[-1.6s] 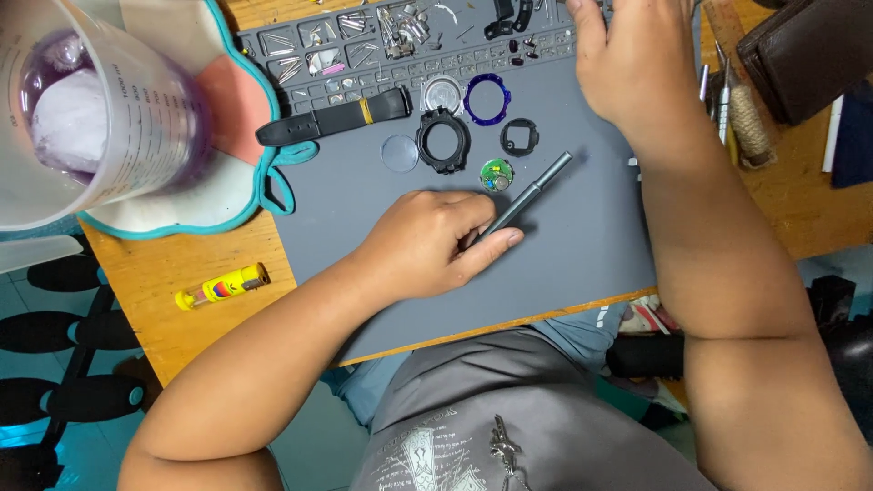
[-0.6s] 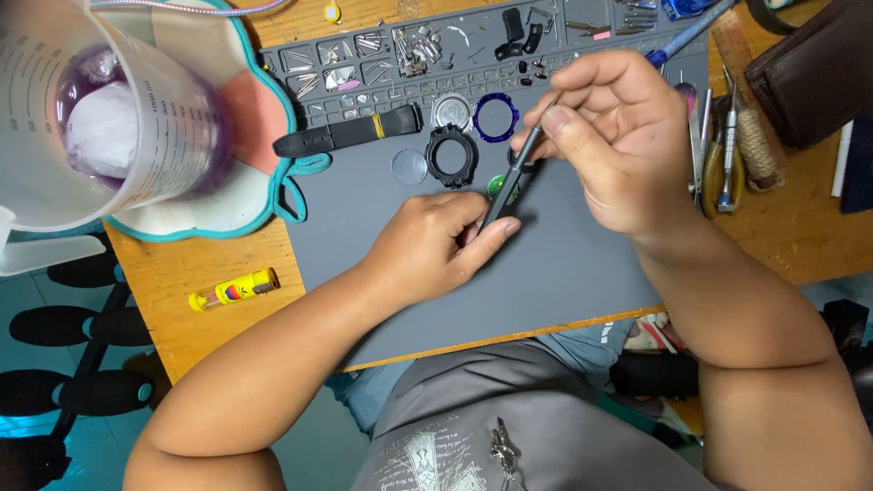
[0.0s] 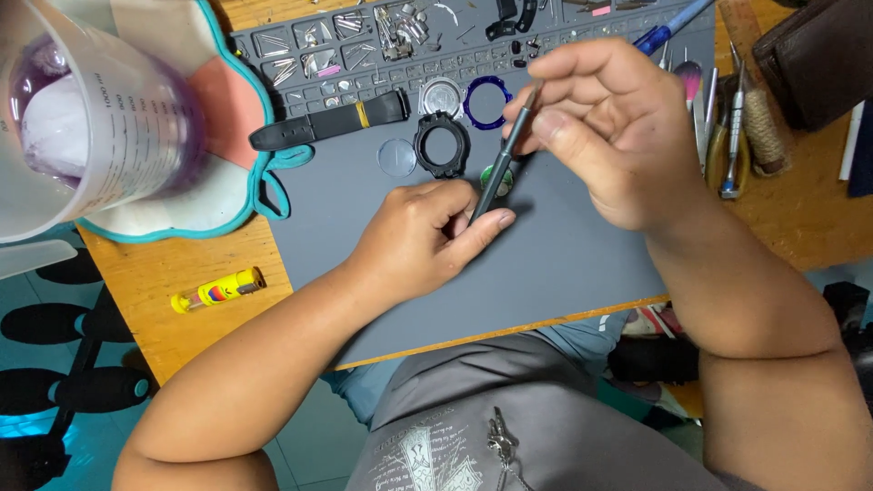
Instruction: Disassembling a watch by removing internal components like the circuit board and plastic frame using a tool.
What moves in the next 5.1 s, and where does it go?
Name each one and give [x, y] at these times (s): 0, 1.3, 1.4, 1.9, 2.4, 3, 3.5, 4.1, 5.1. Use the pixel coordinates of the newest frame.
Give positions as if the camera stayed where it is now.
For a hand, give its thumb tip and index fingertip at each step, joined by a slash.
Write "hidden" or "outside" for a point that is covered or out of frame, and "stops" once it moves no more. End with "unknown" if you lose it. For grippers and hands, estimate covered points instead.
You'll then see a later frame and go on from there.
dark grey precision screwdriver: [503, 161] [565, 118] [573, 107] [581, 103] [621, 174] [614, 148] [594, 157] [580, 164] [558, 179]
round green circuit board watch module: [495, 180] [496, 185] [500, 190] [477, 187] [490, 192] [484, 177] stops
black watch case: [441, 145] [441, 145] [441, 145] [429, 152] [412, 154] stops
black plastic inner frame: [519, 140] [519, 140] [529, 117] [535, 103] stops
clear round watch glass: [397, 157] [397, 157] [397, 157] [382, 156] [370, 157] stops
left hand: [505, 220]/[451, 233] [500, 202]/[483, 169] [503, 205]/[485, 171] [481, 196]/[456, 173] [490, 205]/[475, 178] [479, 197]/[448, 189] [506, 228]/[486, 182] [509, 230]/[482, 187] [507, 230]/[482, 189]
right hand: [537, 124]/[538, 77] [551, 112]/[546, 122] [562, 101]/[555, 114] [575, 85]/[574, 86] [614, 115]/[602, 85] [530, 139]/[515, 143] [519, 160]/[527, 173] [510, 170]/[519, 178] [510, 189]/[507, 168]

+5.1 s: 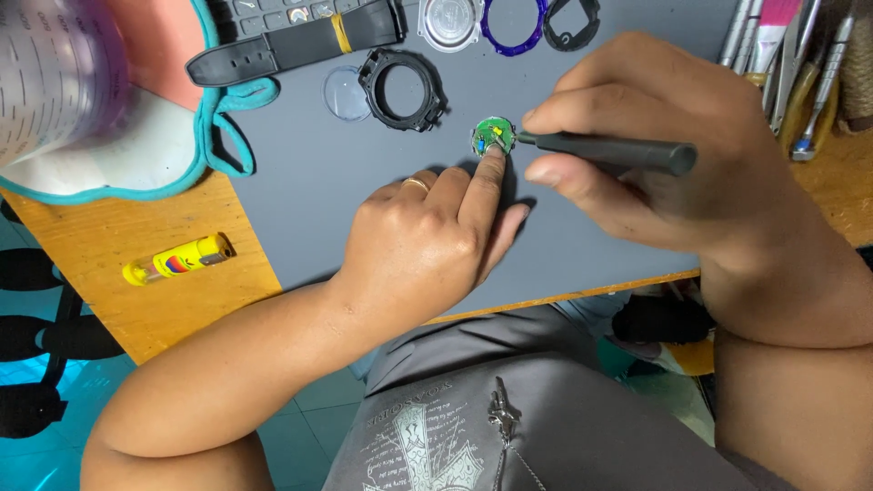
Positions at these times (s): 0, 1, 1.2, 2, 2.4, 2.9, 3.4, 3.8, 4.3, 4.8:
dark grey precision screwdriver: [611, 149] [603, 145] [588, 154] [599, 204] [607, 172] [587, 157] [585, 134] [578, 119] [584, 102] [587, 102]
round green circuit board watch module: [494, 136] [490, 138] [492, 138] [497, 163] [499, 162] [497, 160] [496, 154] stops
left hand: [525, 206]/[495, 149] [523, 209]/[492, 153] [523, 209]/[494, 153] [525, 235]/[499, 174] [523, 231]/[500, 173] [524, 228]/[497, 174] [523, 220]/[498, 171] [520, 214]/[492, 167] stops
right hand: [539, 162]/[535, 126] [559, 157]/[633, 121] [548, 174]/[647, 168] [544, 222]/[652, 204] [564, 198]/[661, 152] [539, 187]/[644, 129] [549, 149]/[634, 92] [548, 143]/[624, 70] [551, 135]/[644, 36] [555, 133]/[641, 38]

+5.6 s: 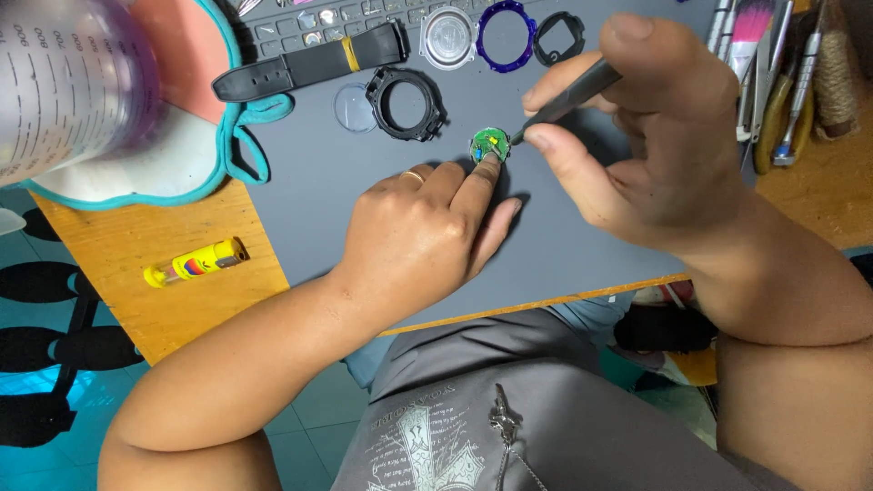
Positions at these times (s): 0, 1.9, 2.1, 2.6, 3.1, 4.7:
dark grey precision screwdriver: [570, 97] outside [831, 116] [836, 82] outside [550, 178]
round green circuit board watch module: [490, 145] [503, 151] [510, 153] [513, 167] [506, 167] [482, 149]
metal tweezers with yellow band: [762, 65] [762, 65] [762, 65] [762, 65] [813, 64] [553, 166]
left hand: [514, 202]/[488, 161] [525, 213]/[502, 167] [532, 216]/[509, 170] [533, 231]/[508, 180] [530, 231]/[502, 182] [509, 208]/[480, 166]
right hand: [538, 129]/[614, 29] [827, 76]/[834, 93] [789, 125]/[809, 136] [774, 114]/[796, 122] [833, 99]/[855, 123] [522, 155]/[509, 150]

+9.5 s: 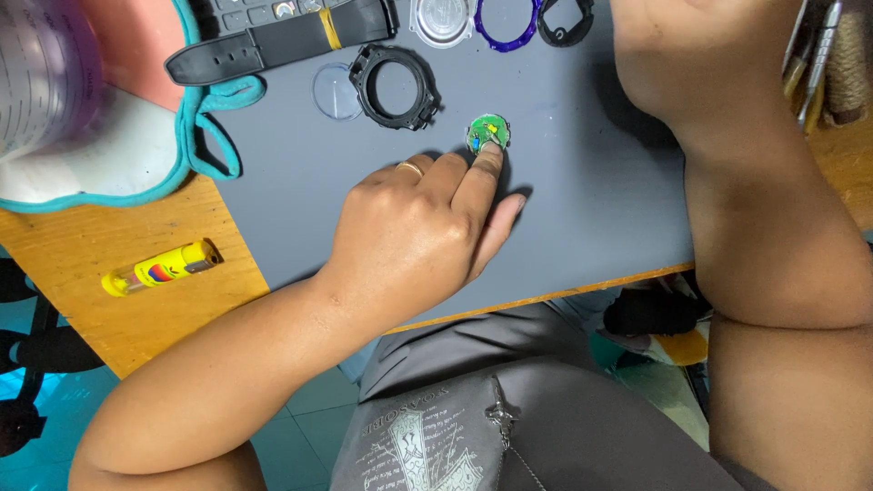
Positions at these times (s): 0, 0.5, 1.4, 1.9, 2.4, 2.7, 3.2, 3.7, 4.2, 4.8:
dark grey precision screwdriver: hidden hidden [631, 71] [643, 70] [621, 107] [612, 111] [616, 108] [614, 112] [617, 111] [618, 77]

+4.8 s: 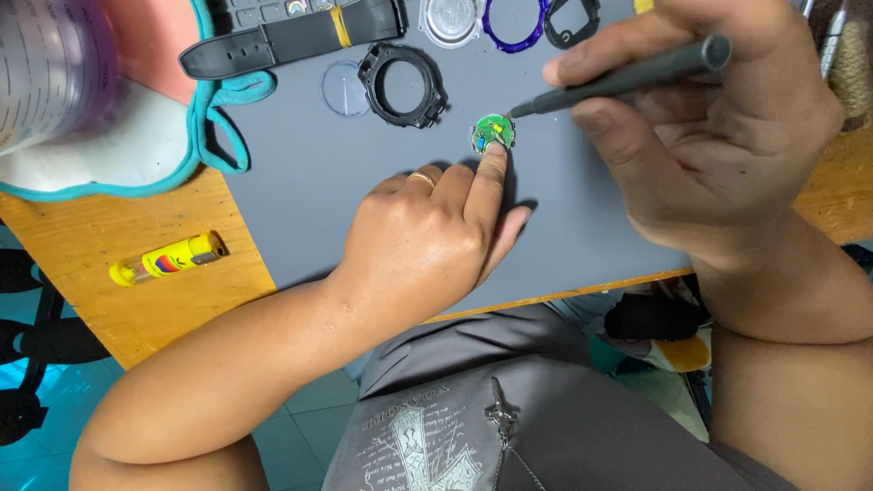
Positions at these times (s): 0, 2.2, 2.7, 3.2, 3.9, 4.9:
dark grey precision screwdriver: [621, 82] hidden hidden hidden [632, 80] [609, 118]
left hand: [527, 207]/[496, 148] [583, 92]/outside [566, 109]/outside [547, 173]/[596, 54] [509, 219]/[518, 177] [509, 216]/[515, 167]

